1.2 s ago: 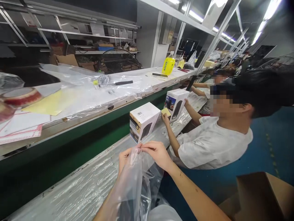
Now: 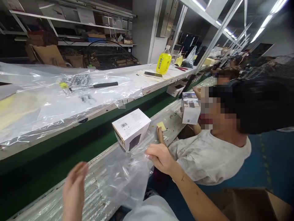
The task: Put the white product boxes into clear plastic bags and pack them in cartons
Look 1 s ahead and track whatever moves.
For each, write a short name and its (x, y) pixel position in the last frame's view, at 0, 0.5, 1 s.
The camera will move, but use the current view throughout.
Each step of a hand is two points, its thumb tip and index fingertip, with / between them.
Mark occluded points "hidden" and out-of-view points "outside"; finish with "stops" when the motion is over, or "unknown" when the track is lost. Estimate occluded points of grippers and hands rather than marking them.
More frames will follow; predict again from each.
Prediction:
clear plastic bag: (129, 178) (136, 193) (141, 150)
left hand: (96, 169)/(92, 163) (122, 189)/(120, 193) (127, 143)/(129, 144)
right hand: (149, 156)/(145, 158) (176, 192)/(173, 174) (151, 118)/(150, 115)

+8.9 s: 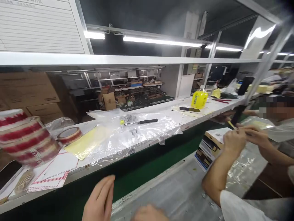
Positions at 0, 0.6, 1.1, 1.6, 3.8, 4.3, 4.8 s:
clear plastic bag with caution print: (129, 132) (129, 130) (126, 134) (122, 134) hidden (115, 168) (111, 171)
black-handled hammer: (140, 122) (140, 121) (134, 124) (142, 121) (140, 123) (142, 118) (139, 123)
left hand: (127, 176)/(133, 166) (114, 137)/(117, 138) (127, 133)/(130, 134) (101, 122)/(105, 119) unknown

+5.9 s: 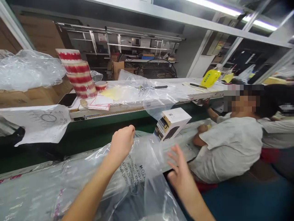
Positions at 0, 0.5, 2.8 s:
clear plastic bag with caution print: (136, 175) (121, 188) (183, 133)
left hand: (132, 130)/(134, 134) (143, 131)/(142, 133) (175, 138)/(171, 143)
right hand: (165, 172)/(172, 145) (136, 167)/(141, 153) (194, 118)/(194, 120)

